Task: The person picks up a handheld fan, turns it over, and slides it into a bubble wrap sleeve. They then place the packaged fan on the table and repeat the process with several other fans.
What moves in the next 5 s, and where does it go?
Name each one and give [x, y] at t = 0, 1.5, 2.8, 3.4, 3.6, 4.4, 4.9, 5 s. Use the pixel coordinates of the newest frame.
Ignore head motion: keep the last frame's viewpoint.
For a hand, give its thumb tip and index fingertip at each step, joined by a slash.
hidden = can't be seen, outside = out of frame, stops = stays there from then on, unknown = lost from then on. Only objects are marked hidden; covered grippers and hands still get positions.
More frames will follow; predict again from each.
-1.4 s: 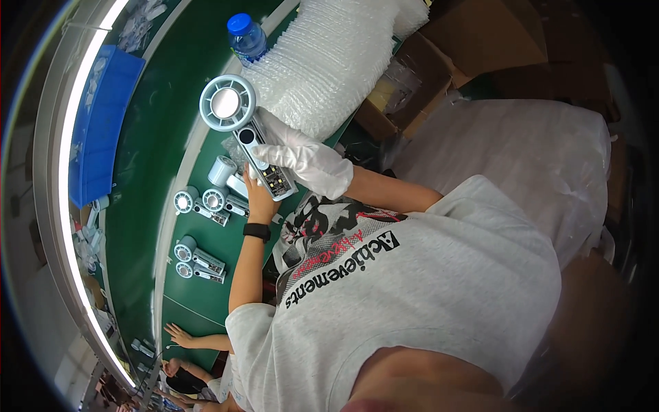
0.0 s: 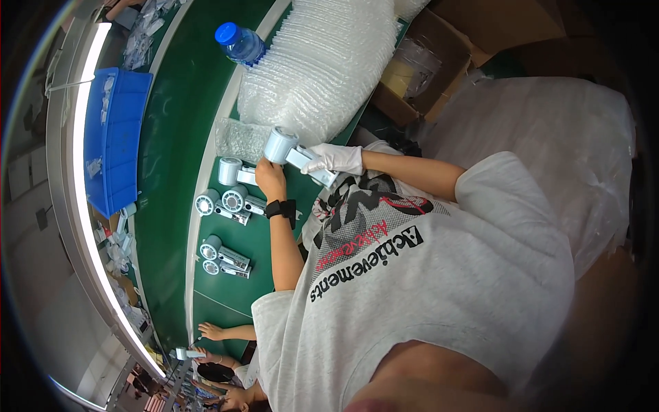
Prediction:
light blue handheld fan: [299, 157] [208, 125] [132, 144] stops
bubble wrap sleeve: [243, 139] [203, 127] [132, 142] stops
light blue handheld fan: [239, 173] [239, 173] [252, 193] [248, 208] [247, 201] [229, 186] [237, 175] [235, 167]
left hand: [273, 157]/[268, 157] [193, 142]/[192, 141] [272, 190]/[241, 177] [216, 220]/[233, 180] [214, 202]/[230, 169] [193, 203]/[197, 166] [323, 139]/[306, 120] [331, 139]/[316, 120]
right hand: [307, 173]/[300, 165] [233, 125]/[223, 130] [223, 178]/[203, 166] [231, 206]/[222, 203] [230, 201]/[219, 199] [280, 206]/[259, 183] [245, 156]/[234, 183] [244, 149]/[232, 171]

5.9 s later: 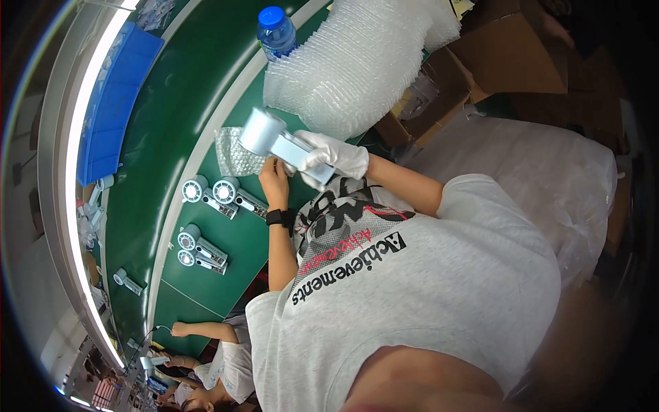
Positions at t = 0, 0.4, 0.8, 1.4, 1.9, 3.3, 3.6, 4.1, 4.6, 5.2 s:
light blue handheld fan: [285, 147] [292, 154] [255, 154] [319, 141] [317, 155] [202, 112] [180, 74] [180, 74] [180, 74] hidden
bubble wrap sleeve: [243, 152] [251, 136] [199, 130] [242, 156] [253, 149] [196, 104] [180, 72] [180, 72] [180, 72] hidden
light blue handheld fan: [239, 197] [239, 197] [239, 197] [239, 197] [239, 197] [239, 197] [243, 197] [242, 195] [216, 217] [244, 233]
left hand: [277, 162]/[278, 161] [268, 149]/[269, 151] [247, 151]/[246, 152] [242, 166]/[238, 168] [289, 151]/[283, 153] [249, 165]/[239, 165] [274, 200]/[252, 206] [273, 180]/[257, 172] [280, 186]/[220, 174] [220, 225]/[219, 188]
right hand: [306, 165]/[283, 153] [317, 164]/[301, 141] [280, 159]/[272, 157] [348, 158]/[340, 146] [333, 179]/[326, 166] [225, 105]/[218, 106] [221, 162]/[218, 148] [227, 156]/[220, 153] [222, 176]/[204, 163] [253, 230]/[212, 204]

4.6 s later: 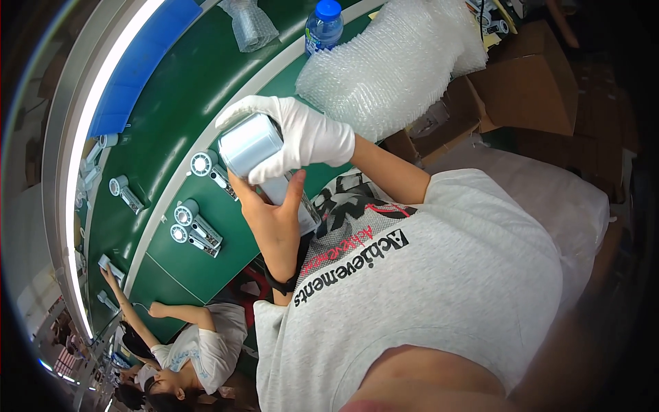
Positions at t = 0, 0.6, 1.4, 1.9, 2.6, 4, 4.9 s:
light blue handheld fan: [266, 170] [277, 215] [278, 226] [294, 205] [434, 126] [304, 154] [275, 24]
bubble wrap sleeve: hidden hidden hidden hidden hidden [253, 161] [276, 23]
light blue handheld fan: [126, 193] [126, 193] [126, 193] [126, 193] [126, 193] [126, 193] [187, 71]
left hand: [297, 173]/[237, 149] [224, 202]/[229, 165] [193, 172]/[226, 134] [197, 163]/[216, 124] [343, 147]/[342, 116] [269, 146]/[269, 149] [262, 190]/[253, 181]
right hand: [245, 148]/[227, 133] [263, 211]/[226, 176] [303, 218]/[272, 212] [289, 202]/[268, 163] [289, 136]/[277, 113] [315, 173]/[309, 153] [181, 98]/[187, 79]

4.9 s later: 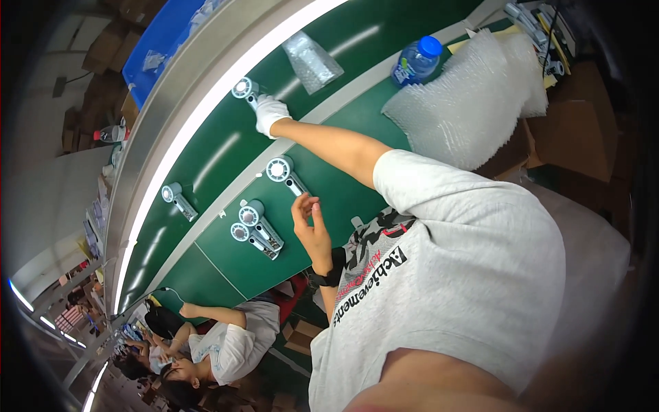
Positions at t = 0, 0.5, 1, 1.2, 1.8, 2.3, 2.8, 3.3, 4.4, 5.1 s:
light blue handheld fan: [251, 97] [288, 191] [309, 193] [312, 184] [290, 198] [300, 189] [288, 179] [352, 174] [312, 158] [336, 116]
left hand: [311, 203]/[305, 194] [267, 186]/[299, 172] [285, 181]/[327, 180] [304, 182]/[328, 173] [315, 197]/[266, 185] [269, 175]/[298, 151] [269, 168]/[292, 143] [281, 175]/[278, 160] [283, 143]/[310, 129] [390, 172]/[396, 156]
right hand: [254, 117]/[261, 101] [298, 167]/[297, 150] [289, 169]/[274, 156] [297, 160]/[280, 144] [293, 195]/[275, 159] [306, 193]/[296, 191] [341, 216]/[326, 222] [354, 176]/[351, 163] [344, 194]/[325, 184] [343, 163]/[345, 118]

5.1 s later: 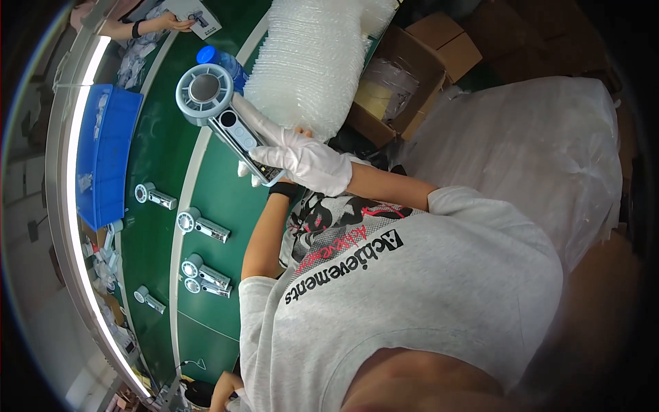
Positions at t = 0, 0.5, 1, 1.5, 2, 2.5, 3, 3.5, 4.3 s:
light blue handheld fan: [229, 122] [247, 132] [271, 167] [230, 150] [146, 91] [151, 93] hidden hidden hidden
bubble wrap sleeve: hidden [228, 186] [232, 194] [212, 153] [143, 88] [152, 94] hidden hidden hidden
light blue handheld fan: [154, 196] [154, 196] [154, 196] [154, 196] [154, 196] [197, 211] [205, 211] [206, 194] [220, 236]
left hand: [307, 149]/[306, 131] [254, 180]/[250, 176] [250, 174]/[254, 175] [240, 174]/[240, 174] [243, 195]/[237, 191] [196, 209]/[208, 186] [207, 202]/[233, 179] [255, 181]/[210, 180] [193, 229]/[205, 188]
right hand: [262, 169]/[240, 119] [268, 173]/[248, 132] [290, 177]/[276, 164] [243, 155]/[238, 158] [164, 126]/[160, 110] [221, 173]/[230, 167] [193, 187]/[178, 179] [213, 193]/[185, 175] [219, 228]/[201, 229]

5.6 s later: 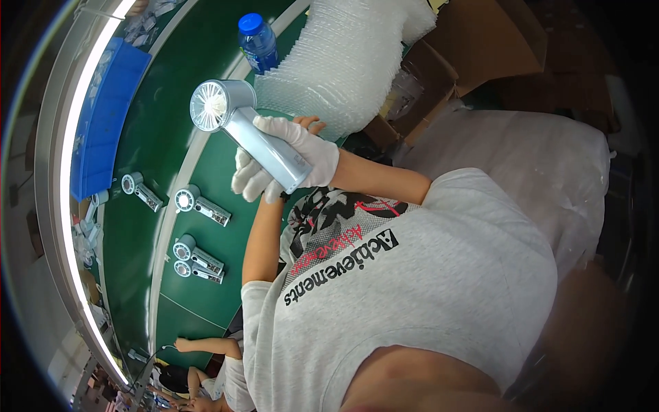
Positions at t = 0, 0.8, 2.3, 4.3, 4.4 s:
light blue handheld fan: [247, 133] [255, 124] [188, 57] hidden hidden
bubble wrap sleeve: [297, 107] [227, 172] [189, 59] hidden hidden
light blue handheld fan: [141, 192] [141, 192] [164, 114] [214, 197] [216, 198]
left hand: [318, 132]/[313, 115] [261, 157]/[258, 158] [233, 203]/[228, 194] [250, 180]/[192, 193] [245, 181]/[188, 201]
right hand: [266, 123]/[243, 161] [265, 144]/[262, 124] [175, 133]/[179, 122] [201, 196]/[178, 172] [201, 200]/[176, 178]

